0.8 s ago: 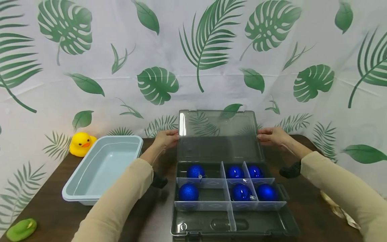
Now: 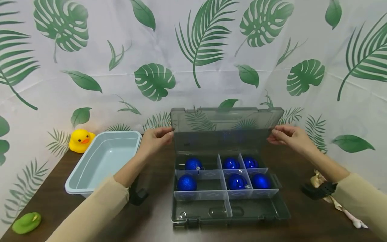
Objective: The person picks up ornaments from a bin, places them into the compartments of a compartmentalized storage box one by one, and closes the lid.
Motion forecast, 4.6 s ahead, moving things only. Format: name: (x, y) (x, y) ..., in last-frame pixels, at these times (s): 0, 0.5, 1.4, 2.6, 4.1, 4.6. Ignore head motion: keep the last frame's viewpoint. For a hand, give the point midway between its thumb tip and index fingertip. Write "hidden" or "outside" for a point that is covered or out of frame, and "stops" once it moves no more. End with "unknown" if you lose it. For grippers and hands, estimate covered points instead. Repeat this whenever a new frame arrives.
translucent gray compartment storage box: (226, 176) (228, 183) (215, 154) stops
left hand: (175, 132) (175, 164) (176, 155) stops
right hand: (273, 134) (284, 159) (258, 149) (254, 145) (192, 181) (192, 182)

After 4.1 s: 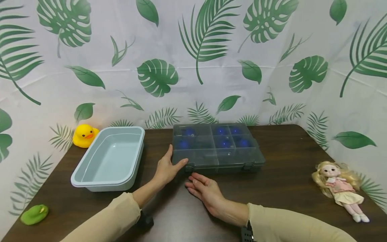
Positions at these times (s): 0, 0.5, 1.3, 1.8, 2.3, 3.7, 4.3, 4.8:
left hand: (180, 151) (180, 152) (180, 152) (180, 152) (210, 145) (250, 159) stops
right hand: (195, 177) (195, 177) (191, 172) (190, 173) (219, 178) (252, 172) stops

